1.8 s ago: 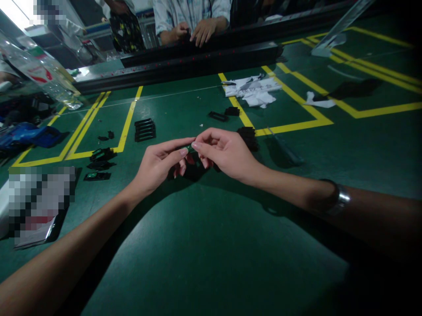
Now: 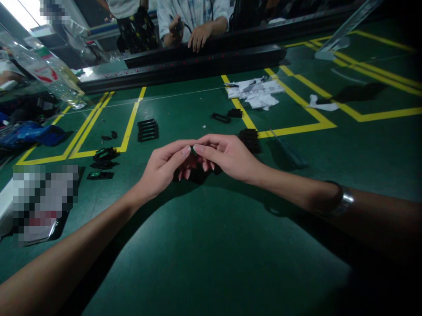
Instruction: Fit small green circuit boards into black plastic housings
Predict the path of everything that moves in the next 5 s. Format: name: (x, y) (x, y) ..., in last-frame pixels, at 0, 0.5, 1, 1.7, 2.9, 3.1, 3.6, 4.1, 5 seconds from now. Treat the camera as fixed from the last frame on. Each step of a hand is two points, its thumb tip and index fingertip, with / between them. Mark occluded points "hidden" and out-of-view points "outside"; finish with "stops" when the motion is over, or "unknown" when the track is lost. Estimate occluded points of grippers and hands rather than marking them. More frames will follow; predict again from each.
green circuit board in black housing: (192, 149) (192, 149) (192, 146) (184, 151) (186, 155) stops
left hand: (192, 149)/(204, 144) (191, 148)/(202, 143) (189, 148)/(201, 142) (178, 149)/(194, 145) (181, 152)/(193, 152) stops
right hand: (192, 150)/(193, 153) (193, 146)/(193, 153) (192, 145)/(189, 150) (189, 147)/(182, 153) (189, 150)/(182, 156) stops

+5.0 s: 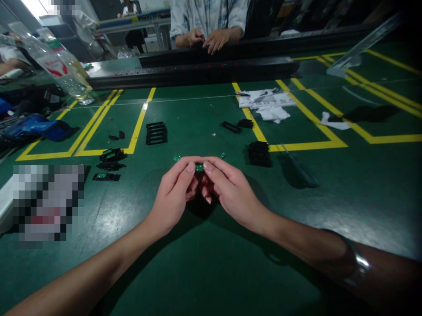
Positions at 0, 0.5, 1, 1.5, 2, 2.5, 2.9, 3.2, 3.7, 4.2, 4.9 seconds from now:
right hand: (202, 163)/(193, 166) (202, 163)/(193, 166) (202, 165)/(193, 167) (202, 164)/(193, 167) (202, 165)/(193, 168) (202, 165)/(193, 168) (202, 165)/(193, 168) (202, 165)/(193, 168) (202, 165)/(193, 168) (201, 168)/(200, 176) (202, 167)/(203, 177)

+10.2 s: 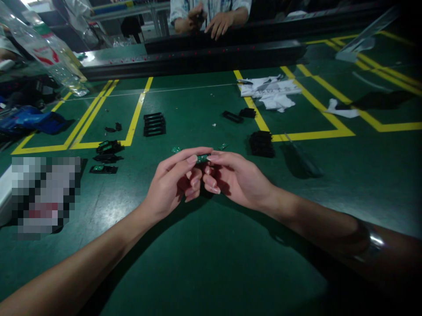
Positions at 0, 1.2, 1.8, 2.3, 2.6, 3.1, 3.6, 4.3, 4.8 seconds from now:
left hand: (199, 156)/(212, 151) (201, 163)/(211, 151) (203, 162)/(211, 152) (201, 163)/(210, 152) (192, 153)/(204, 146) (194, 154)/(204, 147) stops
right hand: (206, 158)/(208, 166) (205, 153)/(207, 166) (203, 154)/(205, 165) (205, 151)/(203, 164) (211, 145)/(211, 149) (205, 152)/(205, 155) (202, 154)/(203, 157) (202, 154)/(204, 162) (205, 153)/(209, 157)

